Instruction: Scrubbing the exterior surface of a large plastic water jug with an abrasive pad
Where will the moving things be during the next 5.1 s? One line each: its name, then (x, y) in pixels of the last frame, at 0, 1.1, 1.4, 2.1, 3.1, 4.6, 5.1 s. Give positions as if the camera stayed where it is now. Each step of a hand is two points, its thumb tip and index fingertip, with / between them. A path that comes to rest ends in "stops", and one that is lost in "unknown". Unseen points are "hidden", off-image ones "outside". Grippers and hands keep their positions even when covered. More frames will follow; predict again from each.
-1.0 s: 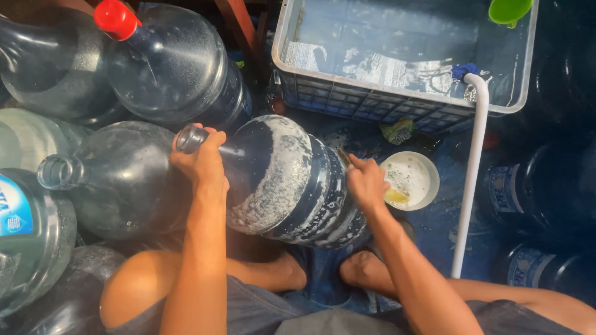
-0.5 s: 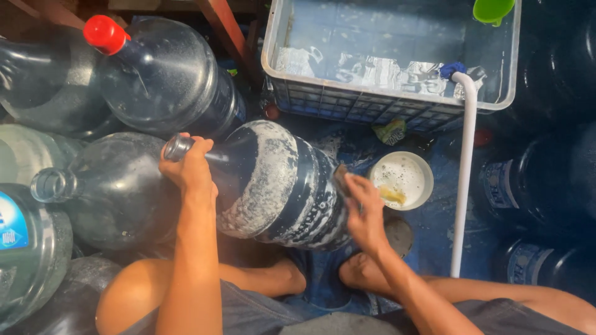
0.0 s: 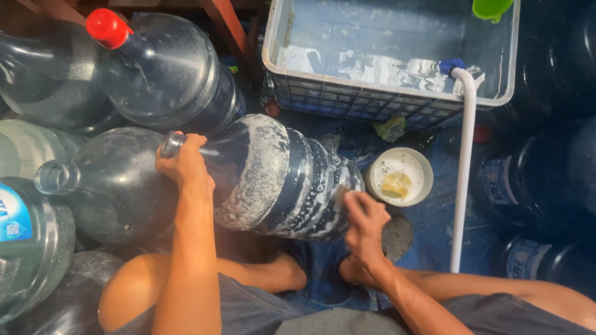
soapy plastic water jug: (268, 177) (280, 173) (277, 175) (278, 182) (275, 181) (281, 176) (284, 190)
gray-brown abrasive pad: (343, 198) (399, 169) (372, 158) (350, 185) (344, 177) (324, 207) (327, 149)
left hand: (208, 139)/(180, 137) (217, 156)/(192, 136) (199, 132)/(174, 135) (213, 142)/(190, 136) (200, 151)/(181, 150) (202, 145)/(186, 144) (224, 148)/(205, 140)
right hand: (354, 212)/(345, 195) (395, 192)/(394, 172) (377, 177)/(376, 156) (347, 206)/(352, 183) (337, 196)/(344, 176) (308, 225)/(332, 196) (328, 160)/(328, 147)

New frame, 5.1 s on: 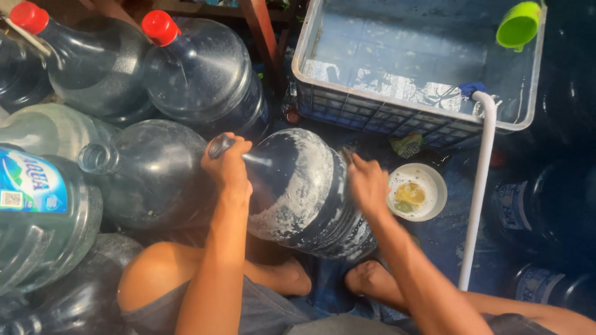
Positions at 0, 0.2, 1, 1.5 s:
soapy plastic water jug: (304, 191) (302, 184) (299, 185) (297, 177)
gray-brown abrasive pad: (347, 156) (337, 211) (347, 219) (405, 190)
left hand: (251, 145)/(235, 136) (241, 142)/(224, 137) (234, 148)/(218, 141) (239, 137)/(213, 121)
right hand: (347, 167)/(348, 155) (344, 229)/(338, 212) (368, 233)/(348, 218) (404, 201)/(408, 193)

